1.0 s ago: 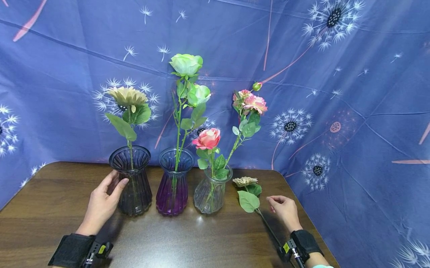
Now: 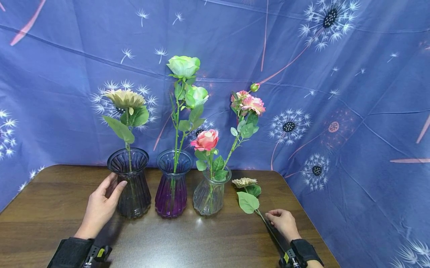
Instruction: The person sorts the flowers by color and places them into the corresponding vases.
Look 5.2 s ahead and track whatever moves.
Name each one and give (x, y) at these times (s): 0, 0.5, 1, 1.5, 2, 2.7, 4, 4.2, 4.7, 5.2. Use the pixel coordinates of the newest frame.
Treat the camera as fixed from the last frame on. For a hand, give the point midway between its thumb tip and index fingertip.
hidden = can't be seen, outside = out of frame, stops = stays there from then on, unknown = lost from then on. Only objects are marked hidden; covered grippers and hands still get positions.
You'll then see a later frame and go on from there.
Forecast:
beige sunflower with green leaves: (255, 208) (255, 208) (255, 208) (254, 208) (254, 208) (254, 207) (266, 190) (268, 186) (270, 177) (272, 169)
right hand: (273, 218) (271, 219) (269, 219) (267, 221) (266, 221) (265, 220) (276, 202) (277, 198) (278, 188) (277, 180)

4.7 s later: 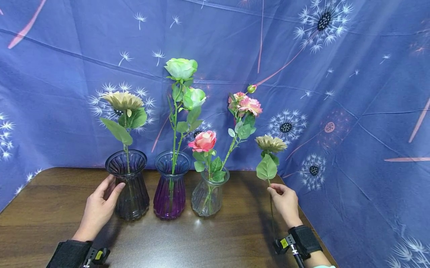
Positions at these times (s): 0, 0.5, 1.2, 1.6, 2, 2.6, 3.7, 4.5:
beige sunflower with green leaves: (268, 177) (269, 169) (265, 159) (260, 150) (247, 138) (224, 125) (181, 111) (159, 80)
right hand: (275, 188) (275, 180) (270, 169) (265, 159) (251, 148) (227, 136) (184, 122) (160, 89)

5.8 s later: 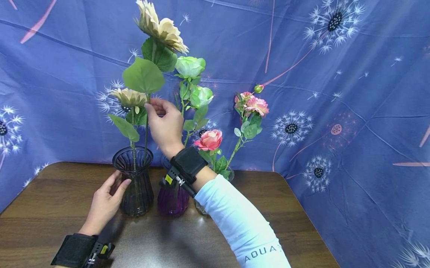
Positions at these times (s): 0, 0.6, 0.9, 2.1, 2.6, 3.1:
beige sunflower with green leaves: (148, 92) (144, 114) (142, 125) (145, 135) (142, 144) (144, 144)
right hand: (150, 101) (145, 122) (142, 132) (145, 143) (145, 146) (152, 149)

